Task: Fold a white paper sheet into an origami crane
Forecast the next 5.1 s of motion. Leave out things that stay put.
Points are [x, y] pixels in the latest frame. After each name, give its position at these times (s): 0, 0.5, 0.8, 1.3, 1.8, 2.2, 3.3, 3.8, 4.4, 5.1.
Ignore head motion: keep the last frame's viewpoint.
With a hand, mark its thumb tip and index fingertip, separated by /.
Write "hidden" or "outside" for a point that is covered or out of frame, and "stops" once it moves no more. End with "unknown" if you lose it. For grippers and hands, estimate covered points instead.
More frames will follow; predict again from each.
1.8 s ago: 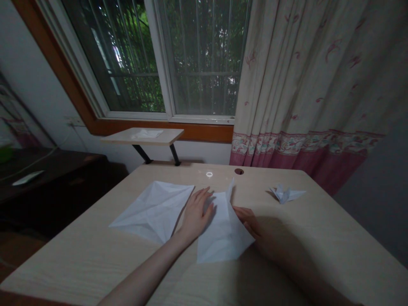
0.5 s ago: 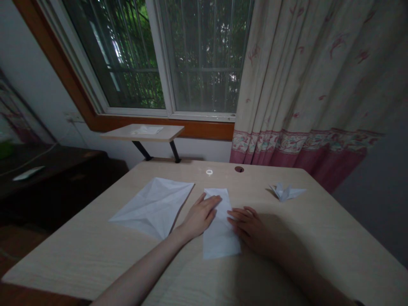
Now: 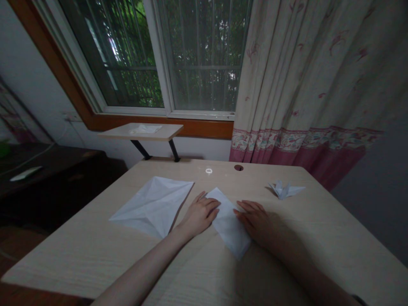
left hand: [218, 210]/[223, 206] [218, 216]/[224, 210] [220, 218]/[226, 213] [225, 226]/[229, 208] [225, 225]/[229, 206] [225, 225]/[228, 205] [223, 233]/[227, 221] [220, 224]/[226, 225] [212, 208]/[221, 200] [202, 201]/[208, 200]
right hand: [241, 215]/[234, 210] [240, 219]/[234, 210] [242, 219]/[232, 213] [237, 225]/[230, 209] [236, 225]/[231, 208] [235, 224]/[231, 206] [236, 224]/[231, 207] [236, 219]/[229, 212] [247, 215]/[239, 212] [252, 208]/[247, 197]

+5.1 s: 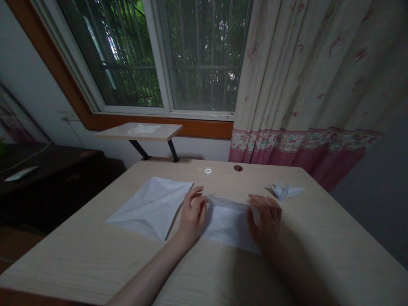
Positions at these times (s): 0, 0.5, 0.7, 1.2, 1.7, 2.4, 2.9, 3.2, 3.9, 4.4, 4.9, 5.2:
white square paper sheet: [228, 221] [230, 214] [232, 213] [231, 213] [231, 213] [230, 213] [229, 213] [229, 214] [227, 215] [220, 221] [217, 222] [214, 221]
left hand: [202, 202]/[207, 201] [210, 203]/[212, 189] [217, 207]/[214, 190] [227, 219]/[218, 198] [230, 228]/[222, 201] [231, 230]/[223, 202] [232, 234]/[223, 202] [228, 223]/[221, 201] [218, 203]/[216, 193] [200, 192]/[204, 186] [202, 190]/[211, 200] [203, 191]/[210, 202]
right hand: [252, 209]/[247, 198] [250, 205]/[248, 191] [249, 205]/[248, 189] [247, 204]/[251, 188] [246, 206]/[252, 191] [245, 207]/[253, 185] [240, 217]/[250, 187] [243, 220]/[248, 189] [242, 222]/[242, 194] [242, 212]/[244, 190] [233, 222]/[225, 211] [232, 229]/[223, 217]

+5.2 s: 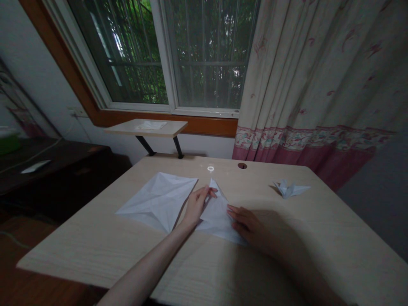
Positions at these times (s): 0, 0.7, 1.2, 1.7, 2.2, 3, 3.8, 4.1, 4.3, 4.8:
white square paper sheet: [219, 217] [221, 220] [221, 220] [222, 219] [223, 215] [224, 214] [226, 213] [230, 215] [232, 217] [236, 210]
left hand: [208, 187]/[214, 198] [220, 204]/[223, 194] [221, 207]/[220, 195] [222, 208]/[221, 195] [217, 202]/[220, 196] [217, 204]/[221, 197] [220, 205]/[223, 200] [223, 207]/[226, 204] [224, 209]/[228, 207] [205, 196]/[212, 185]
right hand: [235, 224]/[227, 213] [233, 232]/[225, 216] [234, 234]/[224, 216] [234, 237]/[225, 217] [249, 225]/[241, 215] [253, 227]/[252, 224] [244, 230]/[234, 214] [246, 224]/[238, 207] [247, 221]/[238, 206] [249, 215]/[242, 206]

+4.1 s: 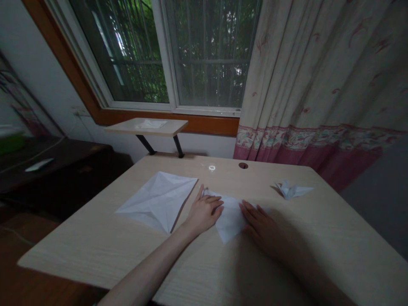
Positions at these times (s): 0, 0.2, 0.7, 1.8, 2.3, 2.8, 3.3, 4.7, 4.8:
white square paper sheet: [230, 215] [233, 217] [236, 211] [240, 215] [238, 216] stops
left hand: [223, 207]/[226, 205] [224, 209]/[229, 207] [206, 196]/[212, 184] [208, 192]/[211, 189] [204, 191]/[213, 187] [231, 214]/[234, 204] [231, 221]/[234, 204] [229, 217]/[219, 195] [228, 215]/[217, 195]
right hand: [247, 225]/[238, 208] [248, 222]/[239, 206] [250, 216]/[243, 206] [253, 211]/[245, 204] [250, 216]/[243, 207] [247, 221]/[240, 207] [246, 223]/[239, 206] stops

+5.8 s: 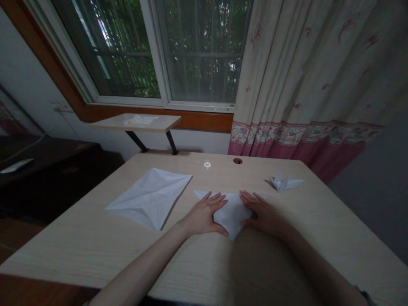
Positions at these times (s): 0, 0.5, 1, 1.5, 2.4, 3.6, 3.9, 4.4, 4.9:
left hand: [228, 235]/[230, 201] [218, 219]/[228, 209] [216, 208]/[220, 206] [216, 202]/[219, 201] [208, 196]/[214, 189] unknown
right hand: [242, 223]/[237, 197] [243, 215]/[237, 198] [243, 225]/[237, 204] [251, 209]/[247, 208] [249, 201]/[244, 194] [249, 202]/[249, 193] [252, 199]/[249, 192] [260, 195]/[258, 189] [263, 194]/[265, 185]

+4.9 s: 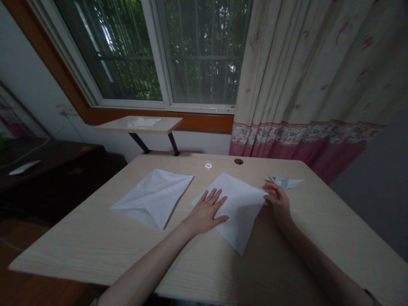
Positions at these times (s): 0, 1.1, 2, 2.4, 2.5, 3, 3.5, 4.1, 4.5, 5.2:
white square paper sheet: [235, 207] [234, 206] [221, 207] [219, 209] [220, 209] [219, 210] [219, 210] [220, 212] [223, 212] [226, 214]
left hand: [228, 219]/[228, 198] [232, 230]/[229, 198] [193, 189]/[198, 178] [196, 194]/[199, 181] [200, 198]/[203, 184] [206, 194]/[212, 193] [213, 194]/[213, 199] [220, 207]/[215, 200] [221, 208]/[227, 202] [227, 215]/[232, 204]
right hand: [264, 194]/[266, 185] [256, 194]/[249, 185] [242, 222]/[234, 200] [237, 227]/[230, 205] [237, 228]/[229, 205] [236, 231]/[227, 209] [235, 230]/[225, 213] [234, 229]/[224, 216] [237, 222]/[227, 215] [241, 215]/[233, 211]

